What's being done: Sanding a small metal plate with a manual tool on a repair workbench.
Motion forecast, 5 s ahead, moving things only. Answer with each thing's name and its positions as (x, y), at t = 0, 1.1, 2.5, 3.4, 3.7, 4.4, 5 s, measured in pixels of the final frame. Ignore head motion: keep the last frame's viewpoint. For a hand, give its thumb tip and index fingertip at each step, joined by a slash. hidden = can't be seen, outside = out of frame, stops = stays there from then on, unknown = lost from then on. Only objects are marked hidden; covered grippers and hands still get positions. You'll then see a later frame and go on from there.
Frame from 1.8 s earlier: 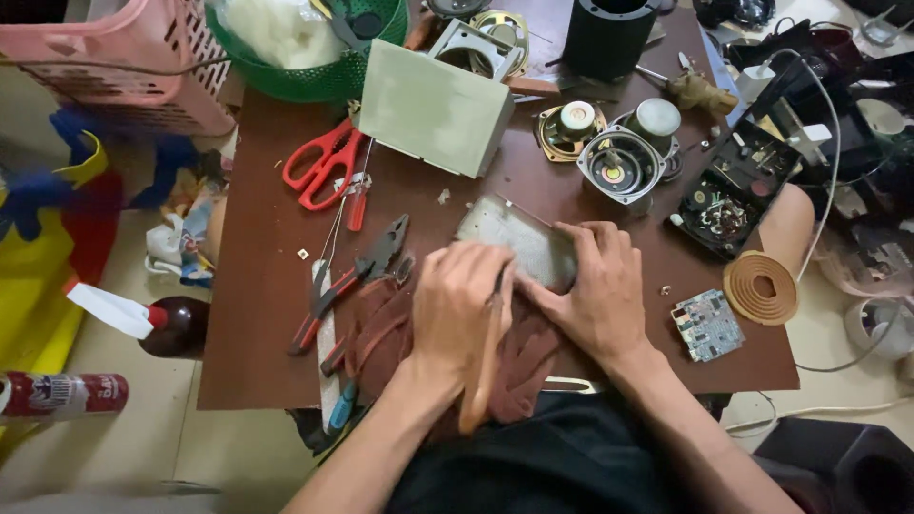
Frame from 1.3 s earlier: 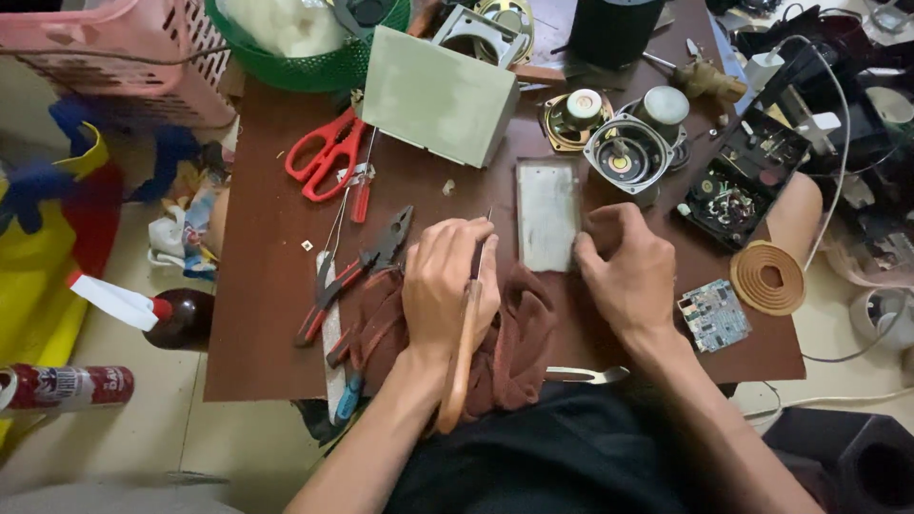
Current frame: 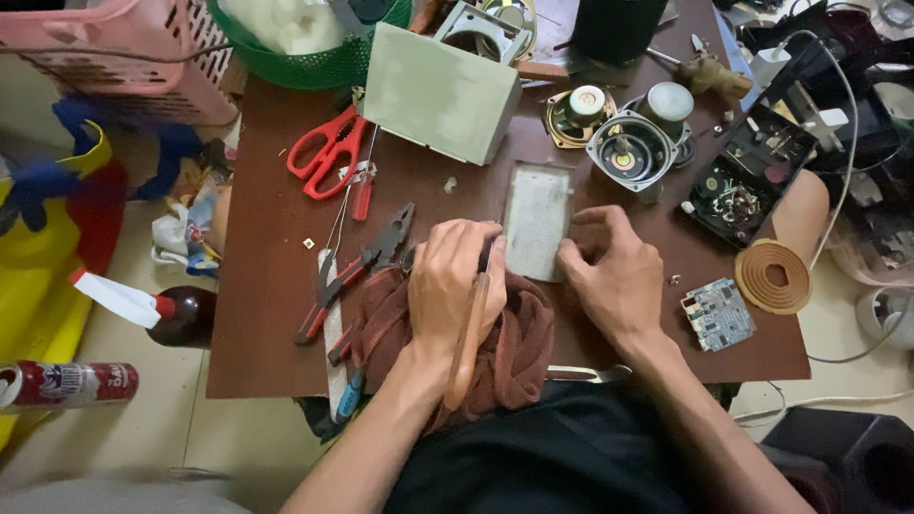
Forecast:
small perforated metal plate: (538, 223) (542, 191) (513, 251) (520, 235) (512, 228) (515, 229) (519, 232)
wooden-handled knife: (471, 317) (443, 316) (455, 318) (499, 304) (544, 349) (518, 335) (500, 302)
left hand: (499, 240)/(498, 234) (476, 226)/(476, 225) (490, 234)/(486, 231) (508, 232)/(502, 225) (545, 284)/(544, 263) (527, 273)/(533, 263) (520, 251)/(511, 227)
right hand: (566, 244)/(578, 222) (561, 216)/(562, 204) (552, 224)/(583, 211) (516, 279)/(563, 223) (544, 272)/(563, 221) (532, 281)/(563, 222) (516, 274)/(565, 222)

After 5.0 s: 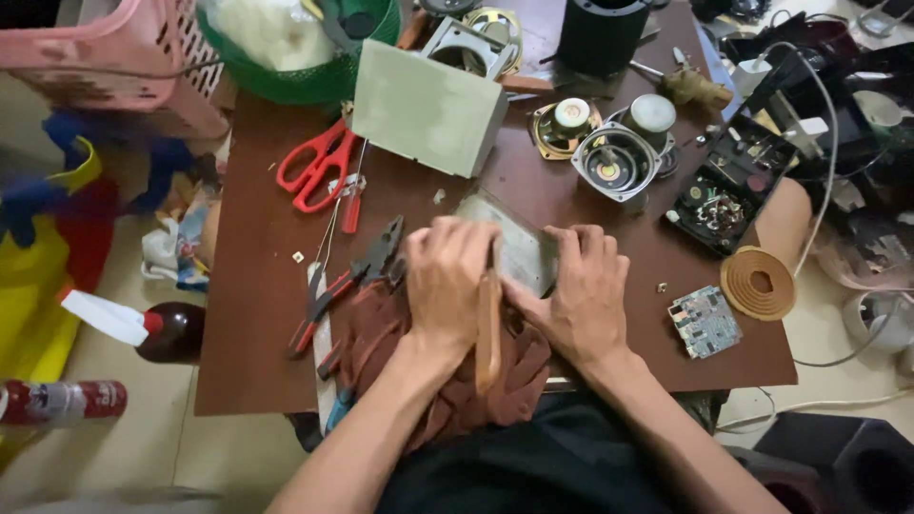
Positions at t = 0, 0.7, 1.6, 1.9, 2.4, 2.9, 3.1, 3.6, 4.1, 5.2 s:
wooden-handled knife: (488, 314) (482, 305) (499, 331) (494, 312) (516, 327) (499, 311) (463, 245) (450, 285) (448, 315) (447, 312)
left hand: (506, 263)/(497, 239) (486, 268)/(487, 236) (507, 285)/(503, 254) (492, 260)/(495, 243) (510, 280)/(520, 252) (504, 266)/(505, 244) (476, 223)/(475, 215) (462, 238)/(476, 213) (483, 245)/(490, 239) (483, 241)/(487, 238)

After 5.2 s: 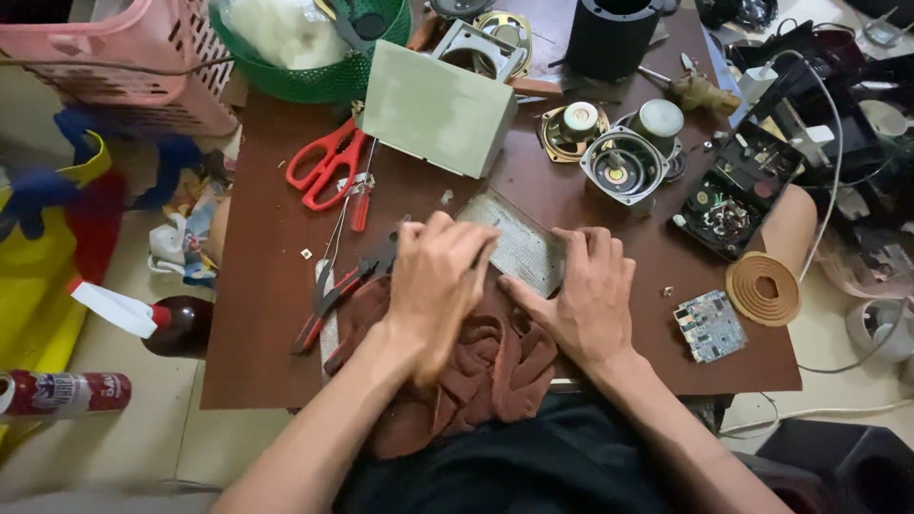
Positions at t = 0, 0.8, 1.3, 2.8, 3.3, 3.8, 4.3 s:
wooden-handled knife: (454, 311) (453, 305) (459, 306) (474, 292) (477, 283) (479, 284) (492, 284)
left hand: (492, 242)/(495, 239) (487, 237)/(491, 232) (480, 242)/(491, 232) (481, 250)/(493, 226) (473, 246)/(486, 217) stops

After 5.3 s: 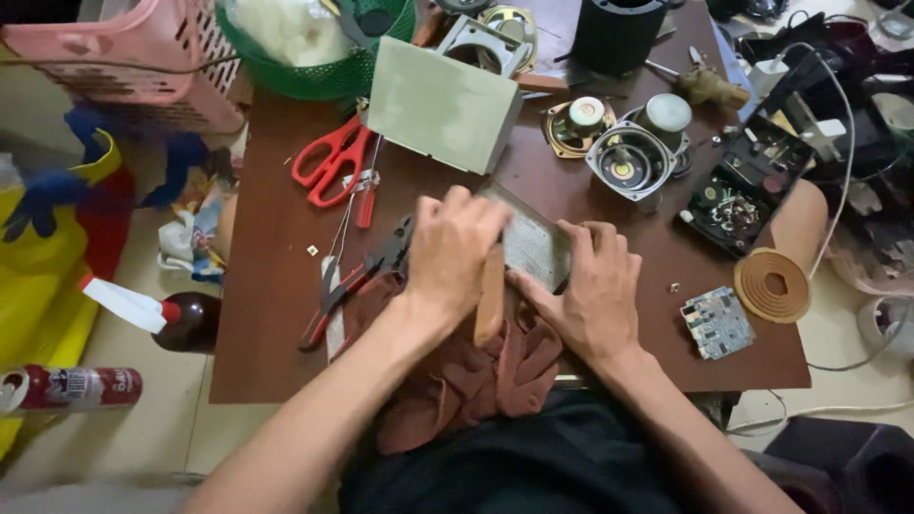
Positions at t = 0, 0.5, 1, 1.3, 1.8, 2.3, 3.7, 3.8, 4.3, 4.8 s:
wooden-handled knife: (491, 283) (504, 292) (494, 294) (485, 311) (480, 308) (475, 306) (547, 295) (551, 306) (553, 297) (544, 307)
left hand: (489, 246)/(504, 227) (504, 248)/(520, 232) (500, 251)/(501, 224) (500, 244)/(502, 233) (508, 240)/(505, 233) (509, 246)/(513, 233) (521, 242)/(519, 236) (525, 250)/(522, 247) (525, 248)/(518, 237) (527, 254)/(516, 253)
right hand: (518, 280)/(563, 226) (518, 283)/(562, 228) (515, 277)/(568, 225) (521, 271)/(557, 231) (537, 254)/(553, 213) (522, 257)/(551, 187) (532, 249)/(538, 195) stops

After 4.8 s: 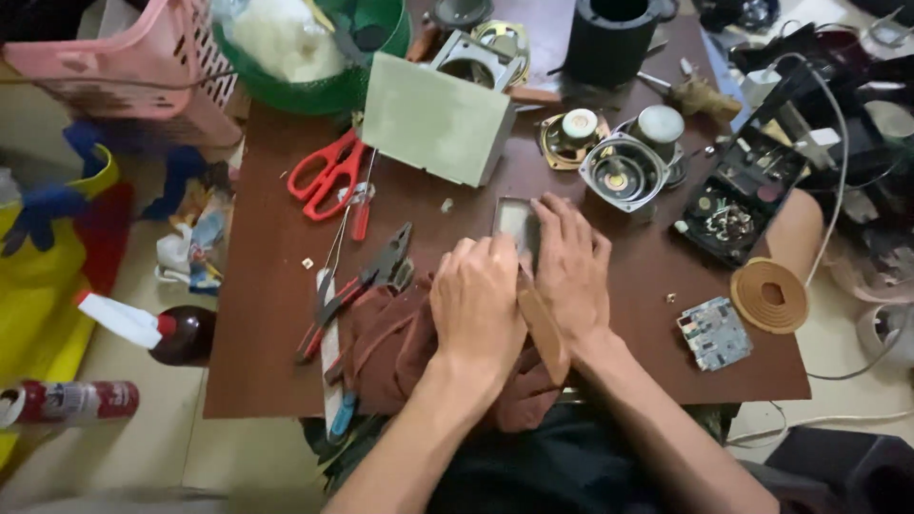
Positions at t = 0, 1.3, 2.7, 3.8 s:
wooden-handled knife: (538, 321) (490, 327) (544, 346) (537, 342)
left hand: (521, 268)/(510, 267) (501, 247)/(501, 234) (543, 284)/(541, 268) (539, 262)/(538, 263)
right hand: (526, 262)/(534, 206) (523, 248)/(574, 218) (537, 283)/(561, 236) (527, 283)/(559, 233)

